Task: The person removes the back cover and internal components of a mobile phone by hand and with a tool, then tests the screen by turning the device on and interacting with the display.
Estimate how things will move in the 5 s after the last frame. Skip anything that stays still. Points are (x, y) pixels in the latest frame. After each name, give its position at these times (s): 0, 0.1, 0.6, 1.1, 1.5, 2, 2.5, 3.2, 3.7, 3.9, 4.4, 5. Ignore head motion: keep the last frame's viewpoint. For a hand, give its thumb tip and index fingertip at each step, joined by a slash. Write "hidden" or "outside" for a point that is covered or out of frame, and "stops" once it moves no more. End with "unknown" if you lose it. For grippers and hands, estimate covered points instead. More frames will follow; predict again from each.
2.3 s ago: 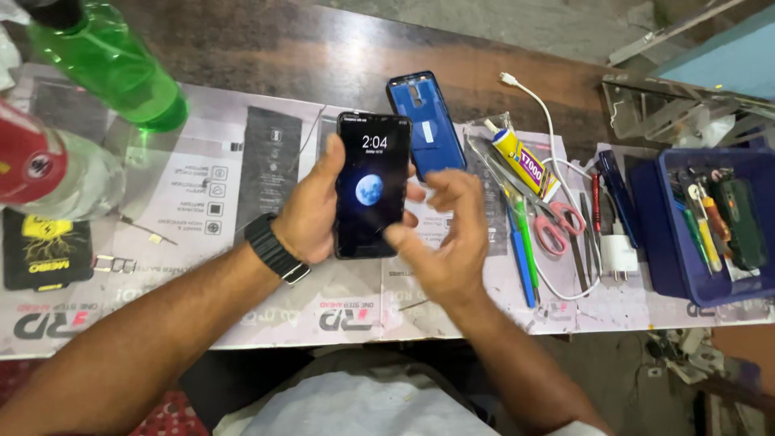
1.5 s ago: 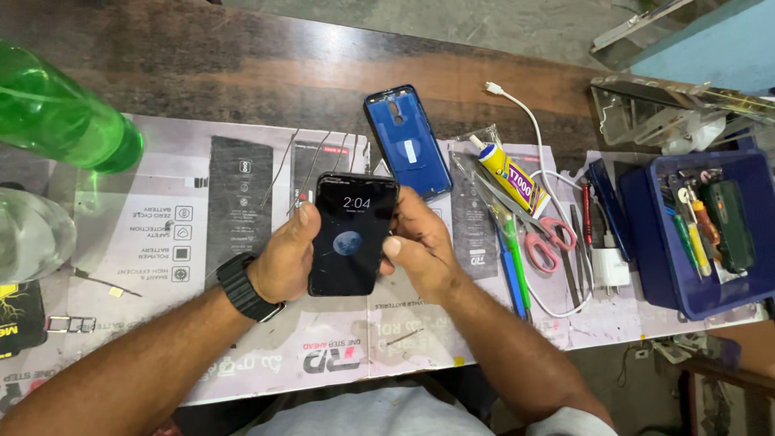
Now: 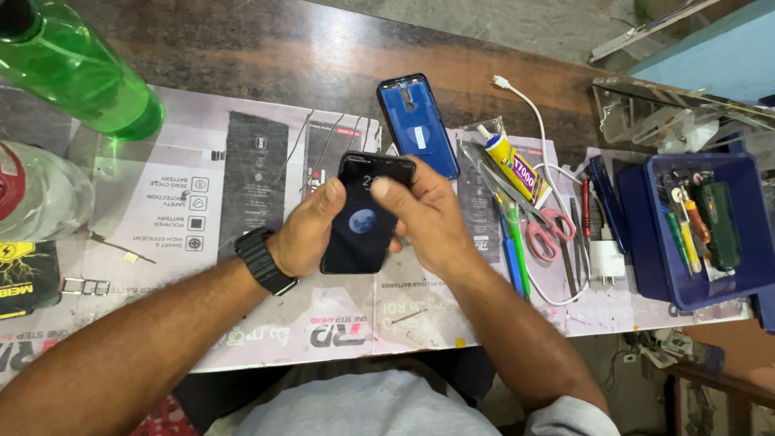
black smartphone without back cover: (366, 214) (362, 213) (361, 215) (361, 216) (362, 217) (360, 215) (364, 208) (359, 207) (362, 209) (365, 209) (365, 210) (350, 192)
left hand: (330, 181)/(392, 194) (326, 178)/(389, 192) (319, 180)/(389, 191) (322, 184)/(391, 195) (321, 183)/(388, 191) (317, 180)/(391, 189) (328, 174)/(386, 184) (313, 170)/(391, 183) (323, 175)/(396, 182) (324, 172)/(397, 175) (324, 176)/(395, 188) (301, 146)/(391, 172)
right hand: (388, 176)/(377, 182) (377, 213)/(372, 179) (393, 246)/(371, 178) (391, 248)/(372, 178) (392, 248)/(372, 178) (379, 253)/(366, 178) (362, 233)/(374, 173) (373, 267)/(385, 157) (432, 173)/(414, 138) (448, 173)/(406, 156) (439, 181)/(397, 169) (420, 194)/(417, 176)

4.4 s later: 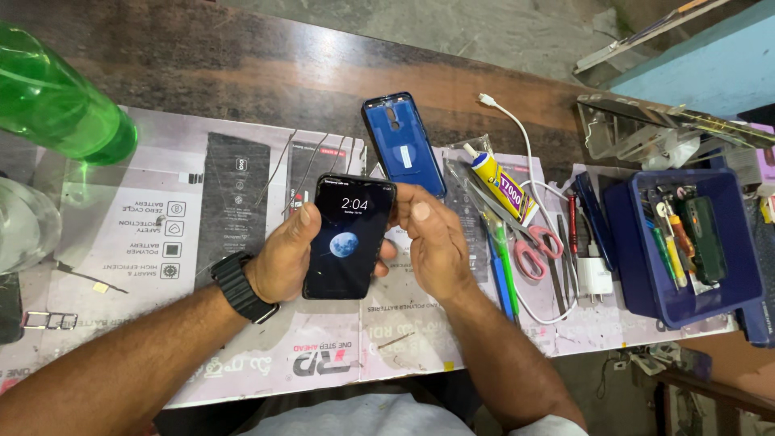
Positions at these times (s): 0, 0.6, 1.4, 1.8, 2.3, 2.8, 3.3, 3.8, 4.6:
black smartphone without back cover: (349, 237) (332, 221) (336, 205) (339, 219) (336, 215) (329, 207) (328, 207) (305, 216) (312, 230)
blue back cover with blue inside and white sticker: (403, 145) (403, 145) (403, 145) (403, 145) (403, 145) (400, 147) (398, 148) (405, 154) (386, 120)
left hand: (304, 207)/(379, 213) (280, 177)/(374, 198) (325, 178)/(334, 159) (325, 189)/(340, 167) (321, 188)/(342, 170) (308, 177)/(333, 167) (309, 177)/(331, 167) (274, 154)/(335, 157) (296, 166)/(349, 173)
right hand: (424, 207)/(381, 193) (404, 220)/(401, 200) (360, 257)/(364, 246) (345, 285)/(368, 247) (409, 211)/(421, 205) (408, 177)/(409, 171) (416, 170)/(424, 172) (399, 214)/(414, 200) (449, 154)/(442, 169)

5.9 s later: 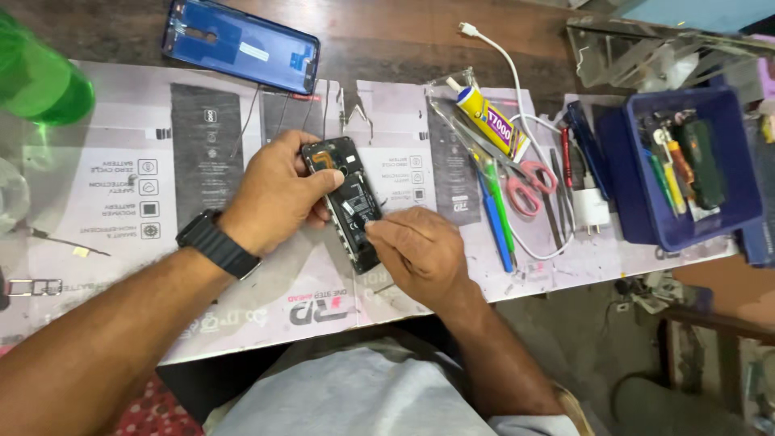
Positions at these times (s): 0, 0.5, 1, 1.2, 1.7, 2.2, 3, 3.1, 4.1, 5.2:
black smartphone without back cover: (349, 202) (345, 203) (342, 203) (347, 206) (385, 194) (370, 199) (334, 188) (329, 192) stops
left hand: (337, 174)/(331, 157) (321, 186)/(310, 146) (313, 182)/(300, 136) (305, 160)/(289, 119) (301, 133)/(294, 101) (316, 155)/(328, 134) (327, 165)/(343, 160) (325, 166)/(340, 162) (326, 176)/(339, 157) (328, 182)/(345, 148)
right hand: (370, 234)/(372, 224) (367, 230)/(370, 218) (361, 232)/(380, 205) (332, 270)/(378, 192) (409, 236)/(392, 189) (433, 216)/(358, 219) (360, 229)/(338, 192) (355, 224)/(339, 196) (358, 190)/(356, 186) (364, 191)/(361, 188)

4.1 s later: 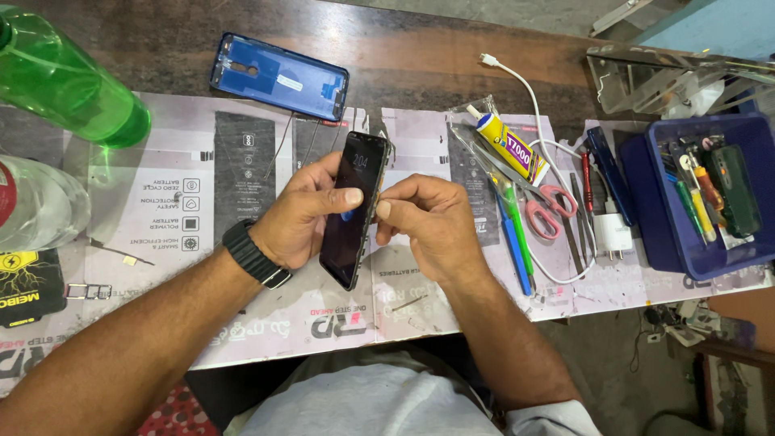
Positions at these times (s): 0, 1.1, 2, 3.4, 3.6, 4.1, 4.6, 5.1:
black smartphone without back cover: (355, 210) (355, 209) (355, 208) (339, 217) (340, 218) stops
left hand: (357, 192)/(369, 175) (359, 198)/(375, 167) (359, 190)/(369, 168) (342, 177)/(357, 179) (343, 179)/(359, 177) (343, 184)/(360, 180) stops

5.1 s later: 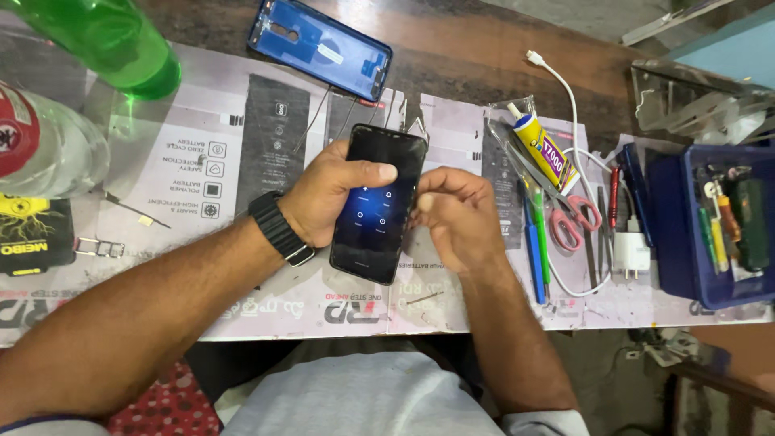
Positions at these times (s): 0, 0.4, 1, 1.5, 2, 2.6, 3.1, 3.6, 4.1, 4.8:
black smartphone without back cover: (378, 203) (360, 184) (362, 186) (368, 188) (368, 188) (369, 189) (371, 190) (371, 191) (371, 191) (372, 184)
left hand: (389, 169)/(402, 161) (333, 103)/(384, 131) (326, 98)/(383, 127) (332, 108)/(391, 143) (331, 108)/(388, 137) (332, 109)/(393, 146) (332, 109)/(391, 142) (332, 112)/(387, 143) (333, 112)/(387, 144) (356, 112)/(384, 126)
right hand: (424, 197)/(416, 192) (388, 206)/(383, 180) (420, 178)/(391, 184) (371, 191)/(373, 173) (433, 166)/(384, 167) (444, 162)/(385, 162) (445, 162)/(386, 161) (446, 163)/(385, 161) (447, 163)/(386, 164) (457, 213)/(462, 196)

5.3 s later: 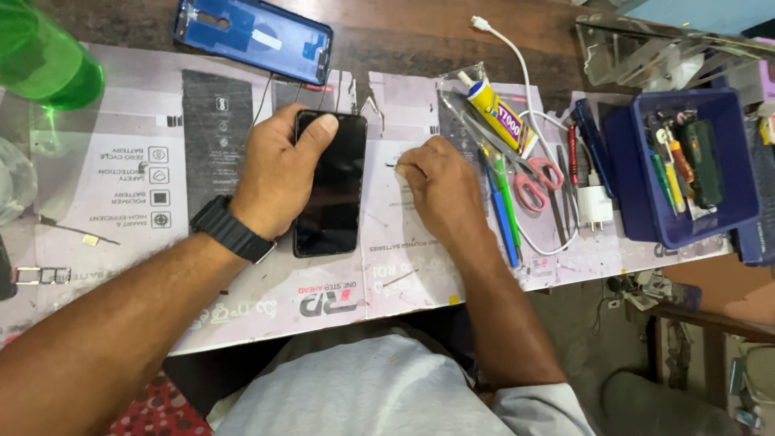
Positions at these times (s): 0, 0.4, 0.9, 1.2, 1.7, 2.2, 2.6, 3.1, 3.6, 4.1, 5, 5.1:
black smartphone without back cover: (331, 184) (342, 195) (342, 214) (342, 198) stops
blue back cover with black inside: (595, 145) (595, 145) (595, 145) (595, 145) (580, 121) (522, 129) (373, 159) (386, 163) (377, 152) (379, 167) (313, 175) (316, 174)
left hand: (330, 124)/(332, 133) (346, 137)/(324, 126) (338, 164)/(293, 154) (358, 189)/(344, 158) (410, 257)/(454, 238) (430, 204)/(428, 146) (329, 139)/(338, 122) (318, 114)/(337, 91) (330, 139)/(339, 100) (326, 135)/(341, 102) (220, 80)/(346, 102) (226, 79)/(350, 107)
right hand: (404, 170)/(402, 168) (393, 180)/(397, 171) (384, 233)/(384, 222) (422, 225)/(429, 219) (571, 145)/(587, 142) (534, 167)/(549, 154) (380, 205)/(398, 155) (400, 220)/(398, 155) (381, 204)/(424, 131) (410, 185)/(403, 151) (374, 156)/(382, 128) (366, 160)/(373, 128)

